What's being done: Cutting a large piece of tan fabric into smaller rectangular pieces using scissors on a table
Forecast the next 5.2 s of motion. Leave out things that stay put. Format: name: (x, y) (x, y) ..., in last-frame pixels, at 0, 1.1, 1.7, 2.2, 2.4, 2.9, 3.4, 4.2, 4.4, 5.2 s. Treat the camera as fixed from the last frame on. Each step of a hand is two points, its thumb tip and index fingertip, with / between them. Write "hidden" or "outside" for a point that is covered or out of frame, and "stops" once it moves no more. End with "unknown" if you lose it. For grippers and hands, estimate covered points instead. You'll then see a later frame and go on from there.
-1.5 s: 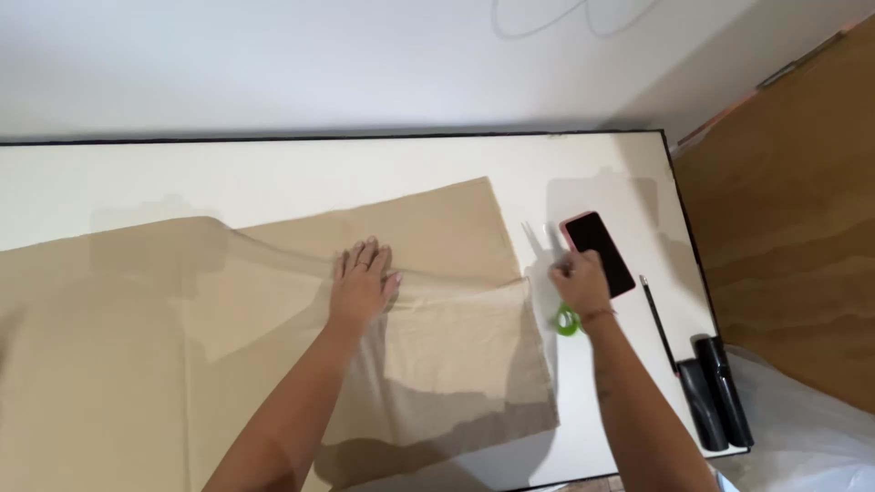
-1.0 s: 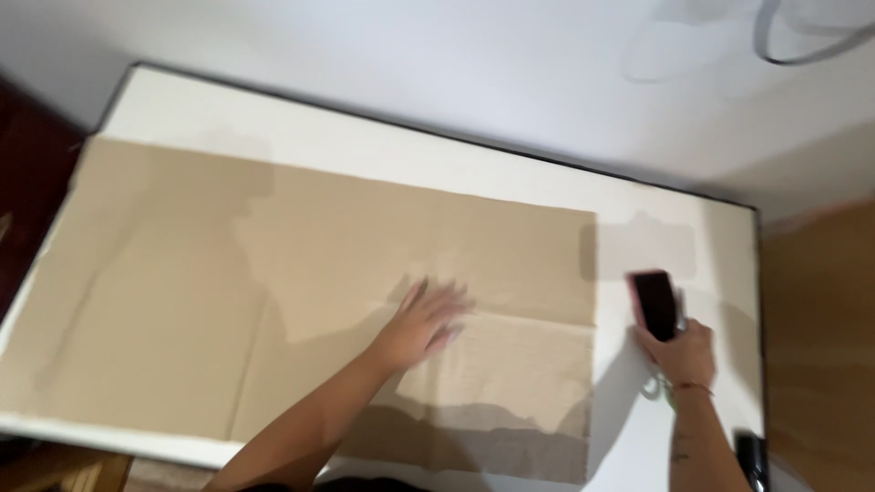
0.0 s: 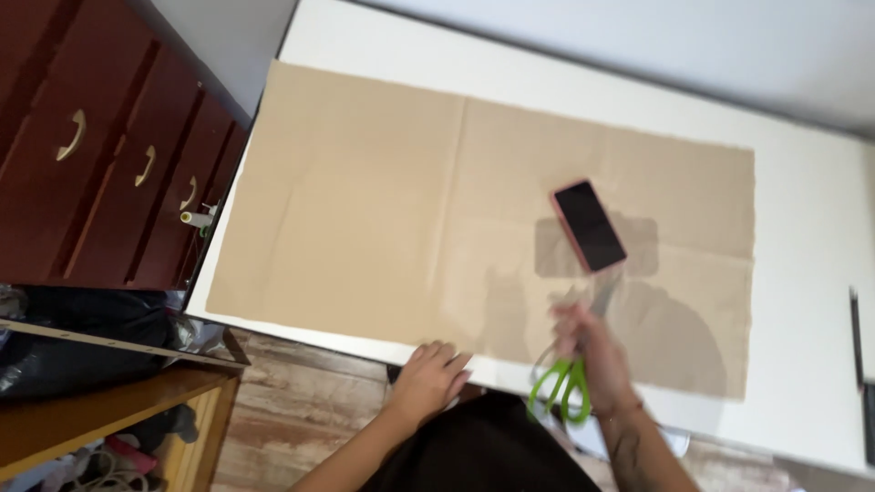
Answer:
green-handled scissors: (576, 355) (519, 450) (482, 384) (481, 384) (480, 386) (480, 390) (483, 387) (486, 362) (485, 361) (489, 339)
left hand: (470, 371)/(467, 358) (474, 335)/(474, 342) stops
right hand: (583, 306)/(555, 310) (527, 477)/(499, 452) (472, 407)/(462, 391) (471, 406)/(464, 392) (468, 409)/(462, 395) (465, 413)/(461, 401) (468, 411)/(465, 399) (472, 380)/(463, 370) (470, 382)/(463, 367) (480, 354)/(473, 346)

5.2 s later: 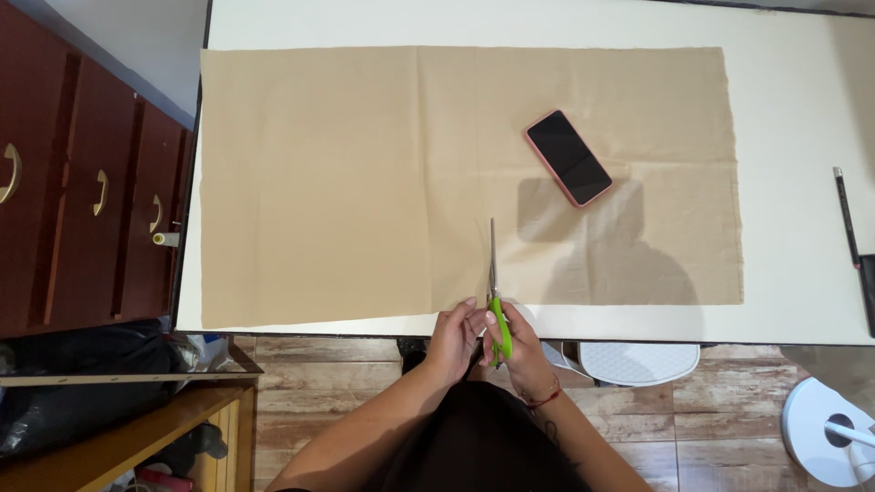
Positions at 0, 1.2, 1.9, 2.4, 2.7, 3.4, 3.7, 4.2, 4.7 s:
green-handled scissors: (495, 297) (496, 277) (498, 256) (498, 245) (496, 234) (495, 224) (495, 212) (493, 209) (496, 187)
left hand: (480, 299)/(478, 310) (479, 300)/(479, 308) (479, 299)/(477, 308) (480, 300)/(475, 307) (477, 302)/(483, 306) (476, 306)/(475, 320) (474, 304)/(475, 318) (473, 304)/(465, 325) (474, 306)/(473, 319)
right hand: (488, 312)/(481, 306) (487, 292)/(481, 291) (491, 267)/(483, 271) (491, 256)/(483, 260) (489, 244)/(479, 254) (486, 235)/(483, 246) (487, 221)/(485, 238) (483, 221)/(483, 234) (486, 194)/(486, 212)

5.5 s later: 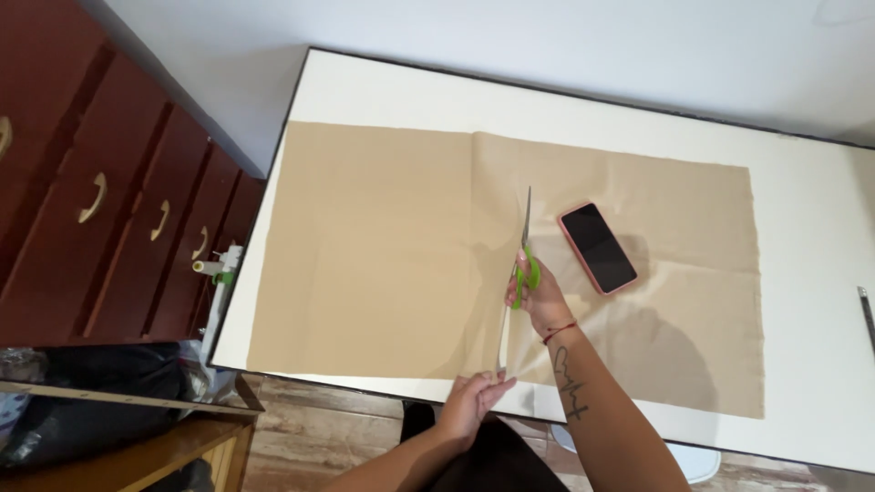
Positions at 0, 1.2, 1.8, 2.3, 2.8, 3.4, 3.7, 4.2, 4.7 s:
green-handled scissors: (525, 250) (520, 249) (518, 242) (520, 247) (522, 232) (521, 231) (523, 216) (523, 212) (524, 196)
left hand: (490, 378)/(491, 388) (415, 293)/(390, 264) (397, 299)/(369, 266) (398, 303)/(371, 270) (397, 306)/(370, 273) stops
right hand: (518, 251)/(516, 270) (512, 255)/(506, 266) (511, 245)/(505, 257) (513, 253)/(509, 264) (517, 236)/(511, 252) (512, 234)/(510, 249) (515, 220)/(512, 237) (514, 216)/(513, 232) (518, 198)/(516, 215)

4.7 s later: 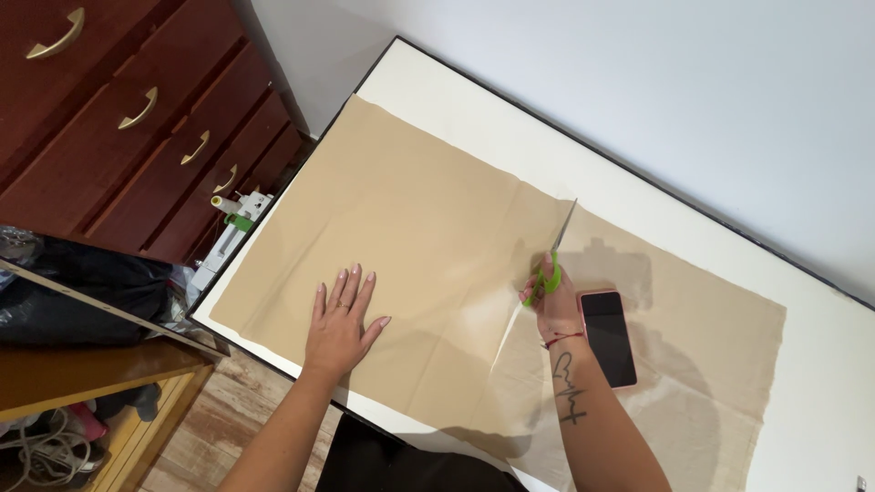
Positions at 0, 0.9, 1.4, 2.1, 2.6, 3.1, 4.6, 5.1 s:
green-handled scissors: (554, 253) (557, 241) (559, 236) (623, 335) (655, 373) (758, 480) (675, 441) hidden
phone in pink case: (608, 339) (608, 339) (608, 339) (602, 329) (636, 365) (743, 462) outside outside
tan fabric piece: (484, 301) (484, 301) (484, 301) (380, 282) (410, 283) (427, 293) (480, 375) (480, 375)
tan fabric piece: hidden hidden (650, 389) (650, 389) (650, 389) (650, 389) (564, 337) (551, 341)
right hand: (547, 253)/(539, 268) (549, 241)/(543, 256) (549, 236)/(544, 250) (599, 366)/(633, 336) (616, 393)/(667, 380) (713, 487)/(766, 490) (681, 438)/(675, 431) unknown

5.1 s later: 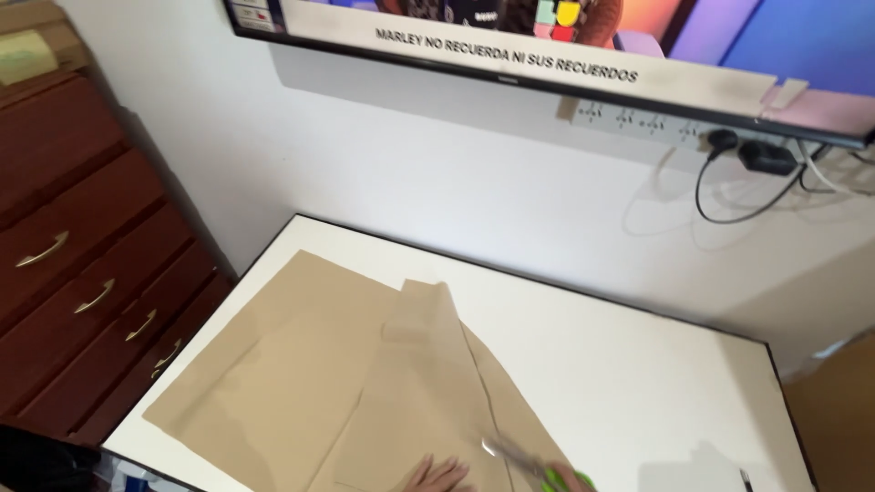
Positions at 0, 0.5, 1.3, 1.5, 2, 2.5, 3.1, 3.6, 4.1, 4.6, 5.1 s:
green-handled scissors: hidden hidden (466, 429) (530, 433) (645, 456) (590, 424) outside outside outside outside outside
tan fabric piece: (294, 376) (294, 376) (313, 362) (313, 357) (307, 335) (312, 352) stops
tan fabric piece: (444, 410) (520, 418) (505, 446) (490, 454) (558, 470) (569, 462) (558, 449) stops
left hand: outside/(474, 480) (457, 389)/(455, 394) (429, 383)/(432, 343) (383, 425)/(384, 390) (334, 382)/(327, 360) (436, 436)/(440, 402) (435, 475)/(441, 471) (450, 445)/(446, 434) (449, 426)/(451, 412) (452, 423)/(450, 405) (446, 434)/(443, 409)

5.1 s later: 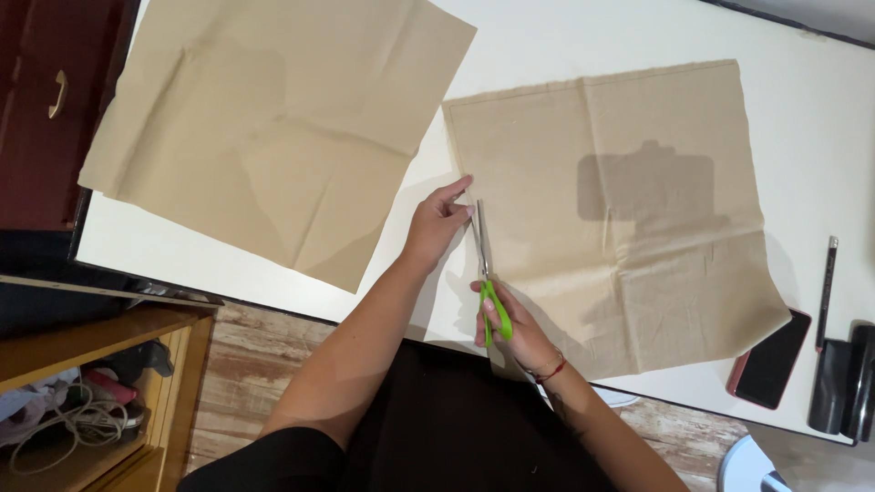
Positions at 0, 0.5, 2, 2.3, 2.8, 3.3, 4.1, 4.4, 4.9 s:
green-handled scissors: (487, 280) (486, 277) (505, 313) (508, 308) (503, 314) (488, 299) (484, 282) (483, 282) (514, 314)
left hand: (468, 212)/(463, 183) (464, 211)/(461, 181) (470, 219)/(474, 203) (461, 227)/(462, 189) (464, 234)/(464, 188) (468, 234)/(465, 186) (467, 230)/(463, 184) (465, 230)/(462, 185) (469, 219)/(473, 194)
right hand: (487, 295)/(474, 290) (483, 294)/(472, 285) (513, 338)/(486, 328) (520, 327)/(492, 324) (512, 331)/(484, 330) (493, 312)/(471, 309) (482, 303)/(471, 293) (484, 302)/(470, 295) (523, 340)/(495, 325)

